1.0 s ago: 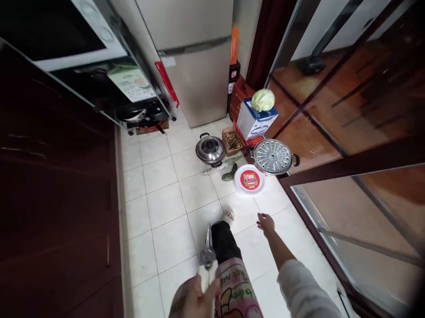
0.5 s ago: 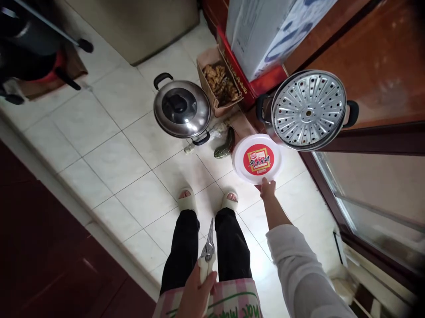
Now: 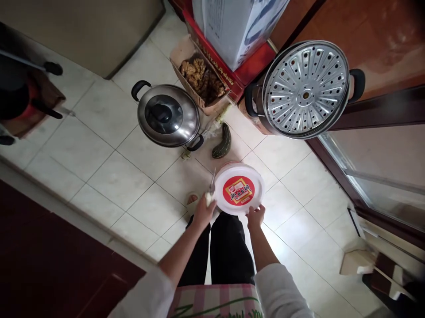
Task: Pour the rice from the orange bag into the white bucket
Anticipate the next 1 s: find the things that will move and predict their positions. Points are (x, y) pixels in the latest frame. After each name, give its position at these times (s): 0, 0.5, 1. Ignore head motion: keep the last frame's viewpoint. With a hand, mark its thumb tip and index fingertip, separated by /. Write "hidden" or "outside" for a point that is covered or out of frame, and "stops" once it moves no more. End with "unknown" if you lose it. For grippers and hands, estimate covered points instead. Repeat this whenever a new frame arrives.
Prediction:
white-handled kitchen scissors: (211, 190) (214, 177) (128, 222)
white lid with red label: (238, 189) (243, 197) (174, 208)
left hand: (216, 199)/(213, 195) (223, 186)/(218, 184) (152, 227)/(146, 222)
right hand: (251, 204)/(257, 201) (265, 213)/(271, 208) (235, 190)/(241, 182)

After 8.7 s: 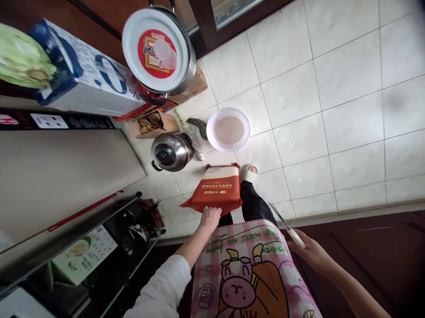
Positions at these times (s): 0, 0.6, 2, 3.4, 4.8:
white-handled kitchen scissors: (288, 228) (265, 201) (259, 165) (260, 171) (262, 174)
orange rice bag: (216, 188) (220, 185) (234, 163) (234, 163) (238, 169)
left hand: (220, 217)/(217, 214) (223, 207)/(221, 209) (237, 168)/(235, 160) (235, 163)/(235, 162) (244, 170)/(242, 169)
right hand: (288, 239)/(284, 233) (264, 209)/(263, 206) (266, 166)/(267, 159) (269, 174)/(269, 169) (273, 174)/(269, 170)

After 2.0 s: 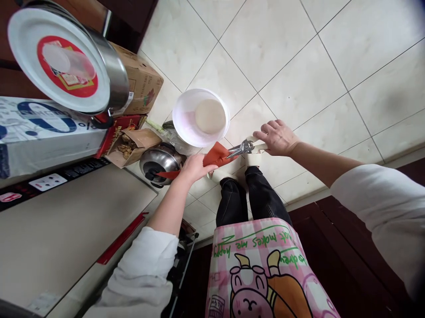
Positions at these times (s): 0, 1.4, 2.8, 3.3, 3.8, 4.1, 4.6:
white-handled kitchen scissors: (247, 148) (251, 155) (254, 158) (256, 165) (257, 172) (257, 177) (252, 185)
orange rice bag: (211, 159) (212, 160) (219, 165) (217, 166) stops
left hand: (217, 165)/(212, 155) (212, 160)/(214, 157) (226, 163)/(227, 162) (227, 167)/(225, 165) (227, 169)/(224, 167) (227, 176)/(225, 175) (227, 172)/(224, 170)
right hand: (255, 146)/(255, 136) (263, 155)/(262, 148) (268, 153)/(261, 149) (271, 161)/(265, 157) (268, 175)/(269, 166) (271, 180)/(269, 172) (268, 188)/(266, 181)

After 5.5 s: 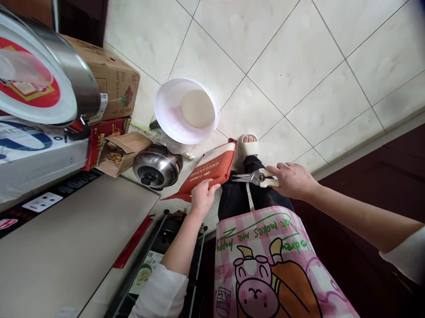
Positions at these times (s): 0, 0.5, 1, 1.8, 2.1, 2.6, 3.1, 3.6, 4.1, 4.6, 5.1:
white-handled kitchen scissors: (258, 178) (255, 184) (274, 189) (240, 173) (252, 188) (255, 183) (238, 181) (234, 187) (233, 188) stops
orange rice bag: (209, 171) (209, 171) (217, 164) (209, 167) (209, 175) (207, 170) (207, 175) (208, 175) (206, 177) stops
left hand: (217, 181)/(216, 181) (207, 195)/(210, 198) (212, 198)/(221, 199) (207, 192)/(215, 193) (204, 206)/(212, 211) (202, 200)/(212, 202) (212, 203)/(218, 207) (216, 203)/(221, 207) (214, 202)/(219, 205) (212, 202)/(217, 203) (211, 202)/(217, 201)
right hand: (269, 182)/(269, 172) (268, 187)/(263, 176) (280, 202)/(278, 199) (246, 183)/(251, 186) (260, 199)/(264, 200) (258, 195)/(262, 195) (240, 189)/(250, 186) (234, 196)/(245, 194) (232, 196)/(242, 199) (230, 199)/(240, 198) (228, 198)/(238, 199)

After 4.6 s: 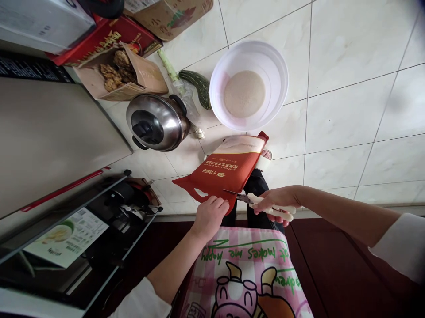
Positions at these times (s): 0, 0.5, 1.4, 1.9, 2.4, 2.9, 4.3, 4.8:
white-handled kitchen scissors: (254, 201) (252, 198) (241, 196) (242, 197) (232, 194) (223, 188) (264, 172) (274, 159)
orange rice bag: (226, 171) (226, 170) (225, 169) (226, 168) (226, 165) (226, 162) (225, 150) (226, 145)
left hand: (222, 201)/(226, 205) (222, 202)/(227, 203) (218, 201)/(226, 201) (216, 202)/(226, 202) (215, 204)/(223, 202) (212, 201)/(207, 174) (211, 154)/(213, 158) (211, 149)/(213, 150)
right hand: (252, 211)/(258, 214) (250, 210)/(255, 213) (244, 206)/(249, 211) (239, 205)/(245, 210) (234, 204)/(238, 210) (230, 198)/(235, 204) (248, 173)/(260, 164) (259, 166)/(272, 164)

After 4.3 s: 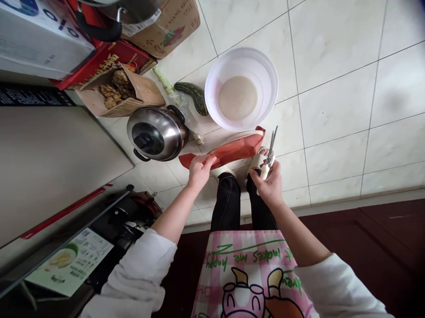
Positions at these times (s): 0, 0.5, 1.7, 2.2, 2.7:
white-handled kitchen scissors: (269, 161) (276, 152) (297, 118) stops
orange rice bag: (227, 150) (227, 144) (267, 172) (255, 163) (270, 159)
left hand: (213, 155)/(215, 159) (213, 150)/(215, 151) (264, 195)/(264, 194) (255, 144)/(260, 145) (250, 111)/(256, 115)
right hand: (252, 170)/(263, 159) (262, 163)/(274, 160) unknown

